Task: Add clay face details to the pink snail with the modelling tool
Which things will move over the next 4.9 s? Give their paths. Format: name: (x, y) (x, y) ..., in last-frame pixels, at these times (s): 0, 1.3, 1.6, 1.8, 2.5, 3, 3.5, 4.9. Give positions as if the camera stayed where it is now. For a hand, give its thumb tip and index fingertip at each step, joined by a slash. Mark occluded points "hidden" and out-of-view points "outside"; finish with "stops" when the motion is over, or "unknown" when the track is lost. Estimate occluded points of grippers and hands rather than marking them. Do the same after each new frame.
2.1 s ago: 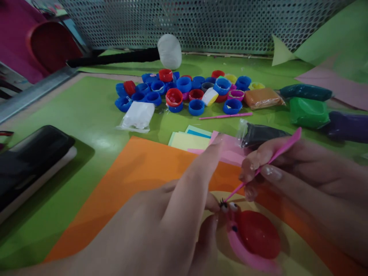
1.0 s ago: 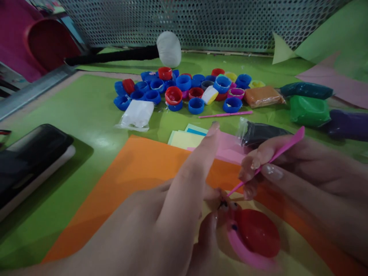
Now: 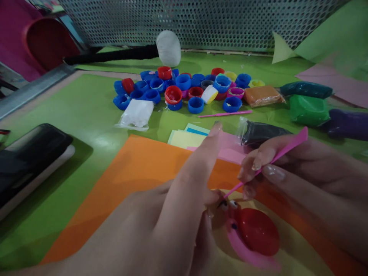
right hand: (258, 166)/(259, 169) (259, 163)/(264, 161) (263, 167)/(267, 166) (263, 164)/(267, 164) (258, 172)/(262, 177) (262, 172)/(262, 177) (262, 171)/(262, 176) (258, 167)/(257, 174)

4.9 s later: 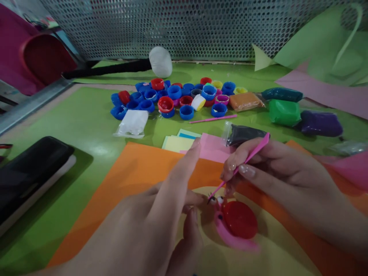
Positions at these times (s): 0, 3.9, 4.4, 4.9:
right hand: (236, 165)/(233, 171) (235, 158)/(238, 162) stops

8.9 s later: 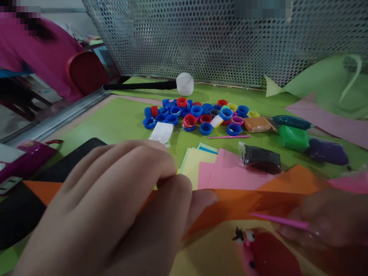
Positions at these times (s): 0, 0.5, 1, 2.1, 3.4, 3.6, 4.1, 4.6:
pink modelling tool: hidden hidden outside (278, 222) (279, 223) (279, 222) (280, 223) (277, 221)
orange sheet with yellow oval and clay snails: (221, 257) hidden hidden outside stops
left hand: (182, 184)/(178, 192) (185, 166)/(164, 168) (180, 137)/(169, 132) (199, 268)/(206, 188) (201, 268)/(203, 186) (203, 269)/(204, 190) (203, 269)/(203, 191) (201, 265)/(202, 187)

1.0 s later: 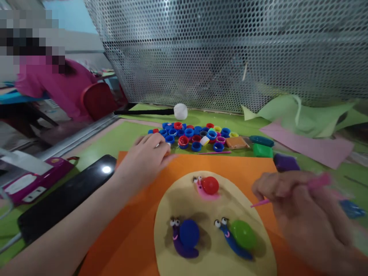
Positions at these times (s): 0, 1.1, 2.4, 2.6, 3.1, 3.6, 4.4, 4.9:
pink modelling tool: (290, 193) (249, 219) (249, 219) (249, 218) (250, 219) (248, 218) (248, 218) (248, 214)
orange sheet with yellow oval and clay snails: (204, 226) outside stops
left hand: (175, 154)/(168, 150) (186, 246)/(194, 192) (188, 247)/(192, 191) stops
right hand: (291, 179)/(276, 192) (220, 192)/(217, 195) (222, 191)/(221, 202) (221, 193)/(219, 200) (222, 190)/(221, 203) (221, 191)/(220, 202) (220, 194)/(217, 197) unknown

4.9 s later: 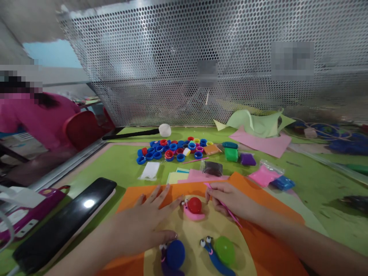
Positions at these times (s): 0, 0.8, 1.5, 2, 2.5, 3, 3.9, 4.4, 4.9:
pink modelling tool: (224, 203) (223, 199) (212, 204) stops
bag of black clay: (212, 168) (212, 168) (210, 169) (206, 172) (205, 191) (206, 194) (204, 195) (204, 198) (213, 182)

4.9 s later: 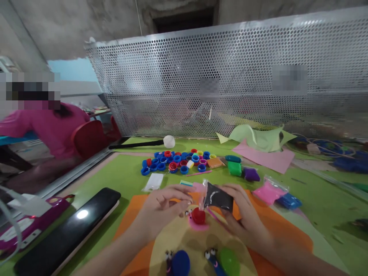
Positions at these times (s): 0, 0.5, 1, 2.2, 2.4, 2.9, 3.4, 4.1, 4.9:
bag of black clay: (217, 197) (218, 192) (216, 196) (213, 220) (213, 220) (209, 217) (209, 218) (215, 197) (215, 198)
left hand: (189, 203)/(193, 206) (189, 219)/(189, 220) (192, 228)/(187, 225) (191, 218)/(196, 226) (191, 219)/(194, 229) (189, 219)/(193, 228) (190, 217)/(194, 227) (178, 205)/(183, 206) (169, 236)/(173, 251)
right hand: (225, 205)/(218, 191) (225, 198)/(218, 188) (222, 203)/(215, 190) (228, 223)/(212, 210) (227, 222)/(212, 209) (224, 220)/(208, 207) (226, 219)/(208, 207) (222, 203)/(214, 192) (220, 203)/(212, 192)

